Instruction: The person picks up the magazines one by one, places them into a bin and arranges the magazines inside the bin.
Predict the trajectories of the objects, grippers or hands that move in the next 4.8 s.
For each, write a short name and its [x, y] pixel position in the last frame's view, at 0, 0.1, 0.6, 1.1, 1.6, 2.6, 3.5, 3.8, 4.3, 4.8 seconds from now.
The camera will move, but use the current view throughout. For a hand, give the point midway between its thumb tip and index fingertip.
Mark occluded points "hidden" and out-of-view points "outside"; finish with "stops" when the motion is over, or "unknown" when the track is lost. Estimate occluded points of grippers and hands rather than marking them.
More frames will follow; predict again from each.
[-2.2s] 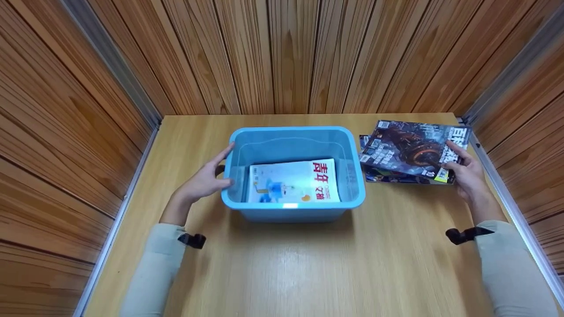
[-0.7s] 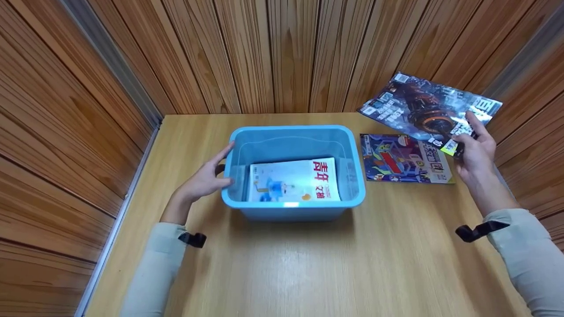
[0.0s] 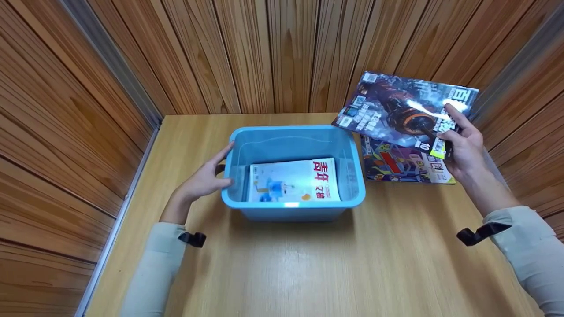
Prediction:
dark sci-fi cover magazine: [406, 114] [405, 113] [404, 112] [403, 111] [402, 110] [372, 123] [353, 126] [350, 129] [349, 133] [347, 134]
left hand: [238, 161] [242, 153] [266, 133] [287, 119] unknown
right hand: [445, 117] [446, 118] [446, 118] [445, 118] [446, 119] [412, 126] [386, 126] [384, 131] [377, 135] [369, 137]

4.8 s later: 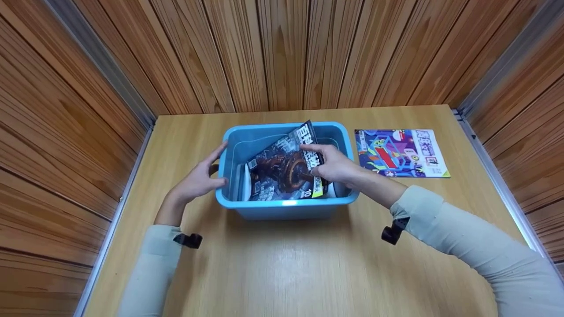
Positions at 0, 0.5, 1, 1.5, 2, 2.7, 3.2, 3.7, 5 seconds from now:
dark sci-fi cover magazine: [285, 167] [285, 169] [288, 170] [289, 179] stops
right hand: [309, 160] [310, 164] [315, 166] [322, 157] [319, 151] [327, 143] [343, 139] [358, 137] [401, 135]

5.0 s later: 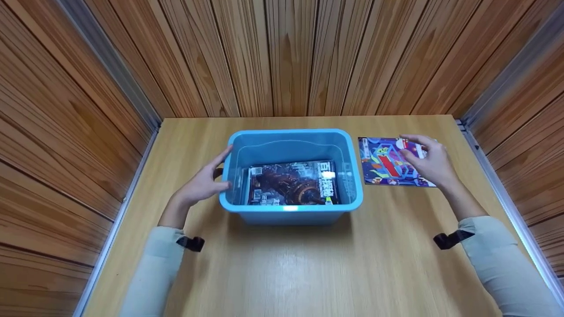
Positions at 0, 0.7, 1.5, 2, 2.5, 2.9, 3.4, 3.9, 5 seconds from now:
right hand: [404, 144] [420, 142] [429, 146] [425, 157] [427, 165] [424, 168] [426, 169] [427, 170] [437, 160]

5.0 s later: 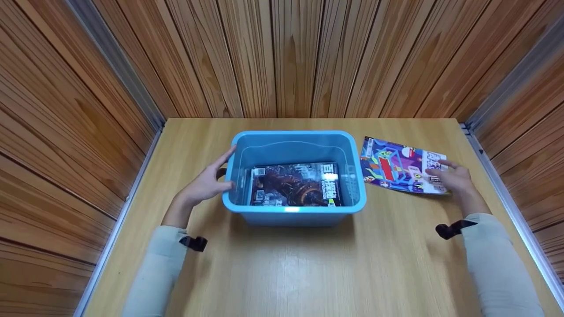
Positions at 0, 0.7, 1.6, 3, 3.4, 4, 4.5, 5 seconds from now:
colorful purple cartoon magazine: [405, 166] [405, 169] [407, 159] [412, 140] [419, 130] [423, 122] stops
left hand: [239, 164] [240, 164] [239, 164] [240, 164] [240, 164] [240, 162] [254, 159] [275, 143]
right hand: [441, 164] [438, 164] [442, 160] [448, 143] [453, 136] [458, 132] stops

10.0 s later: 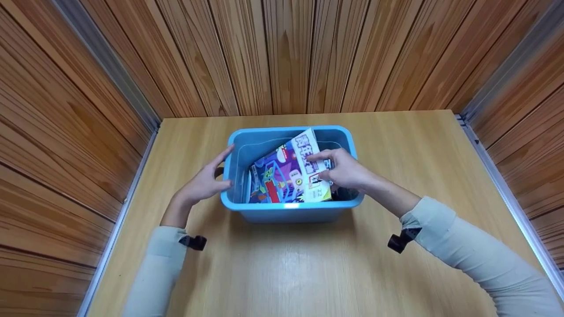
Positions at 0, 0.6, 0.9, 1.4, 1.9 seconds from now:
right hand: [315, 168] [319, 174] [322, 171] [329, 168] [331, 158]

